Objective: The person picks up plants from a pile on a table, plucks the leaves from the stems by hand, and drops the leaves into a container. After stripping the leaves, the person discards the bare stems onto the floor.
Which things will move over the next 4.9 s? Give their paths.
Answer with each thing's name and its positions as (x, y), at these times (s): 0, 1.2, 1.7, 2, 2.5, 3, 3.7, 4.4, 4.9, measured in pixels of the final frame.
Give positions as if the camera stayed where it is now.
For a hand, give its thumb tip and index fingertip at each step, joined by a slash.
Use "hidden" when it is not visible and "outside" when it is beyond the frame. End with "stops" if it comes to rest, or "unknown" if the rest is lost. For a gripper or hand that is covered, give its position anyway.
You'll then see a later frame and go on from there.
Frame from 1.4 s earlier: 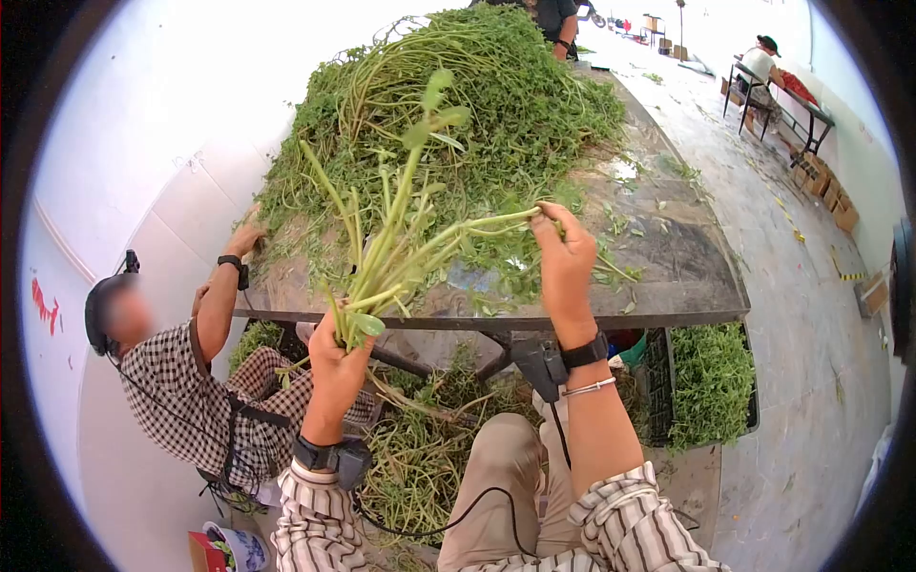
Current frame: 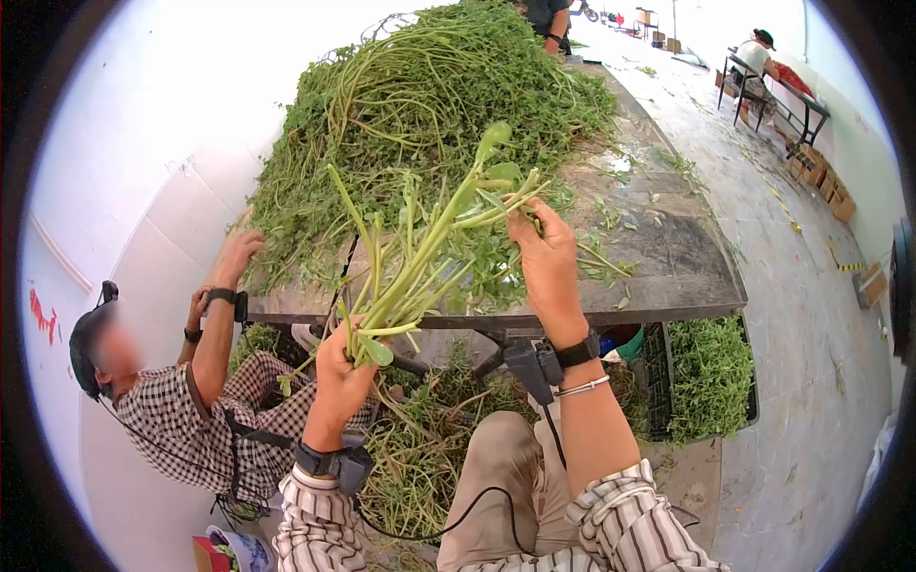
large branching plant stem: (405, 272) (296, 243) (211, 319) (277, 387) (339, 451) hidden hidden hidden hidden
handful of plucked leaves: (494, 260) (540, 239) (515, 248) (512, 250) (506, 257) (502, 254) (700, 304) hidden hidden
left hand: (390, 342)/(380, 331) (309, 309)/(301, 291) (238, 368)/(221, 345) (283, 436)/(270, 422) (342, 487)/(334, 476) (408, 474)/(395, 459) (409, 323)/(409, 300) (472, 263)/(465, 237) (464, 267)/(461, 243)
right hand: (509, 212)/(504, 204) (578, 215)/(571, 209) (557, 213)/(549, 207) (545, 214)/(538, 208) (531, 220)/(525, 210) (532, 221)/(530, 214) (735, 292)/(734, 281) (752, 344)/(759, 341) (730, 322)/(729, 311)

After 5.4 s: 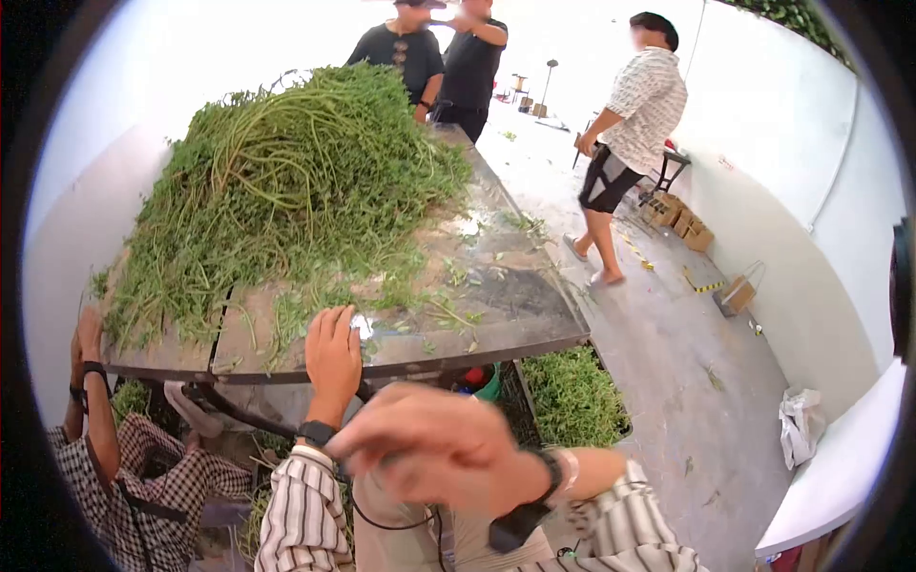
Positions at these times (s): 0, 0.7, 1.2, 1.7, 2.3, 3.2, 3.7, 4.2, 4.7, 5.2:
small bunch of leafy sprigs: hidden hidden hidden (356, 290) (357, 340) (316, 378) (364, 323) (379, 316) (376, 319) (403, 324)
short bare stem: hidden (250, 326) (250, 326) (250, 326) (250, 326) (250, 326) (250, 326) (244, 317) (244, 299) hidden
left hand: (354, 331)/(349, 309) (353, 333)/(348, 310) (393, 301)/(394, 287) (338, 296)/(333, 272) (341, 385)/(347, 367) (274, 401)/(275, 387) (252, 418)/(236, 394) (254, 327)/(242, 329) (241, 327)/(237, 330) (343, 338)/(340, 331)
right hand: (396, 452)/(355, 429) (346, 340)/(317, 329) (490, 259)/(473, 251) (405, 282)/(390, 299) (376, 293)/(360, 298) (327, 334)/(330, 339) (396, 283)/(381, 287) (416, 280)/(399, 282) (410, 281)/(395, 283) (433, 273)/(413, 275)

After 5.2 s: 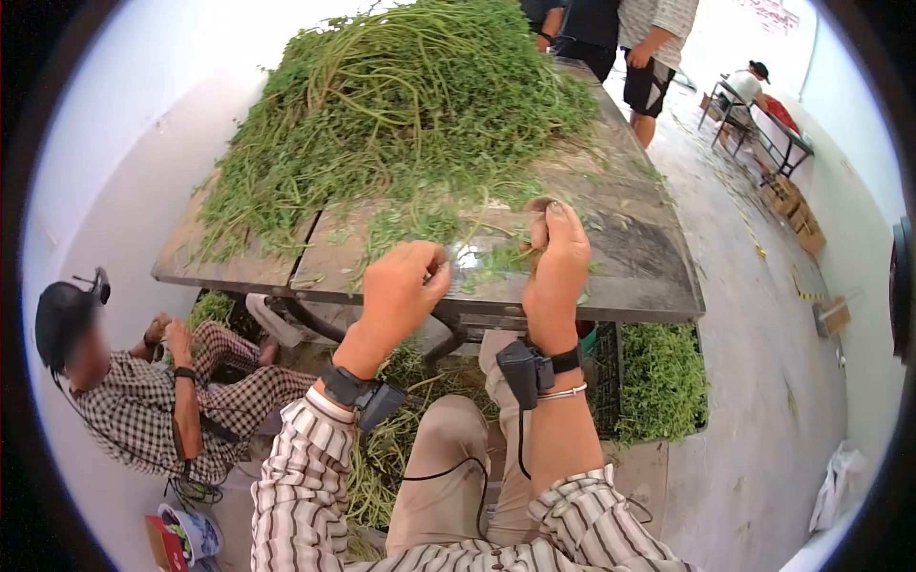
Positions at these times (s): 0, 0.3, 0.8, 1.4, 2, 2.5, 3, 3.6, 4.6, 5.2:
small bunch of leafy sprigs: (512, 260) (554, 258) (560, 266) (559, 273) (572, 279) (560, 276) (552, 282) (550, 291) (517, 278) (478, 306)
small leafy sprig: hidden hidden hidden hidden hidden hidden hidden hidden (324, 213) (423, 183)
left hand: (441, 267)/(437, 259) (527, 279)/(531, 265) (496, 265)/(499, 258) (430, 213)/(443, 185) (540, 226)/(547, 216) (403, 213)/(401, 215) (369, 205)/(372, 174) (487, 304)/(500, 285) (314, 218)/(317, 210) (394, 200)/(400, 191)
right hand: (555, 207)/(531, 206) (608, 198)/(585, 196) (621, 204)/(599, 201) (617, 211)/(595, 206) (633, 216)/(610, 213) (619, 210)/(596, 208) (613, 214)/(590, 212) (611, 220)/(585, 218) (563, 203)/(540, 202) (474, 226)/(462, 226)

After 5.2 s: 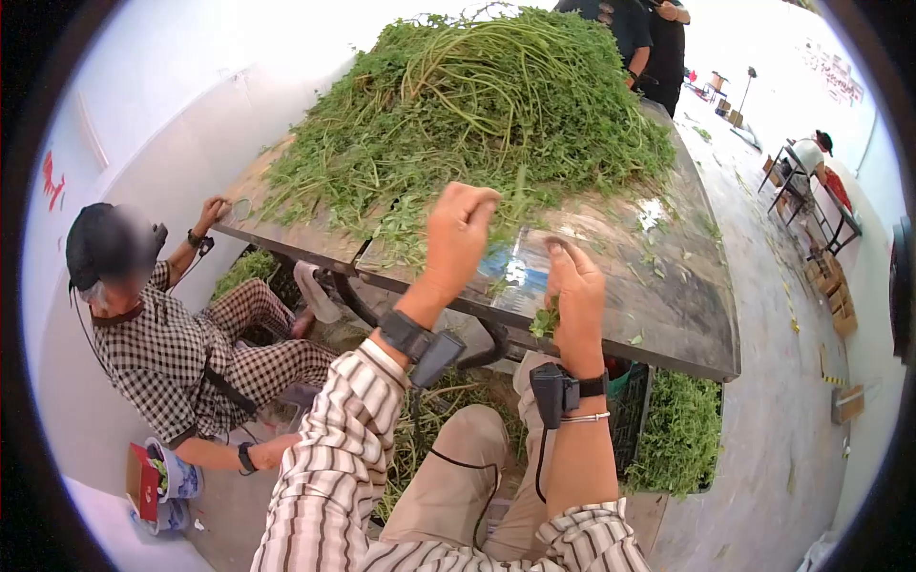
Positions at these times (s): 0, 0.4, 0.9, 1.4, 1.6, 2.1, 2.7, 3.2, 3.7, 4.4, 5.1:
small bunch of leafy sprigs: (545, 320) (547, 317) (526, 333) (557, 307) (554, 301) (554, 289) (558, 284) (522, 316) (508, 339) (544, 303) (535, 306)
small leafy sprig: (518, 193) (560, 241) (534, 258) (544, 235) (544, 241) (549, 238) hidden hidden hidden hidden hidden
small leafy sprig: hidden hidden hidden hidden hidden (374, 223) (358, 164) (489, 198) (496, 262) (534, 252) (524, 262)
left hand: (487, 202)/(494, 195) (533, 256)/(541, 245) (527, 260)/(531, 249) (447, 289)/(452, 276) (378, 293)/(378, 275) (359, 224)/(368, 213) (334, 174)/(340, 166) (440, 236)/(450, 230) (457, 277)/(468, 268) (361, 313)/(369, 298) (343, 223)/(336, 228)
right hand: (558, 245)/(545, 242) (564, 249)/(552, 243) (535, 261)/(531, 251) (593, 247)/(577, 241) (596, 245)/(580, 242) (596, 253)/(581, 247) (596, 249)/(584, 247) (534, 249)/(532, 234) (497, 271)/(495, 252) (579, 249)/(563, 254) (574, 246)/(559, 250)

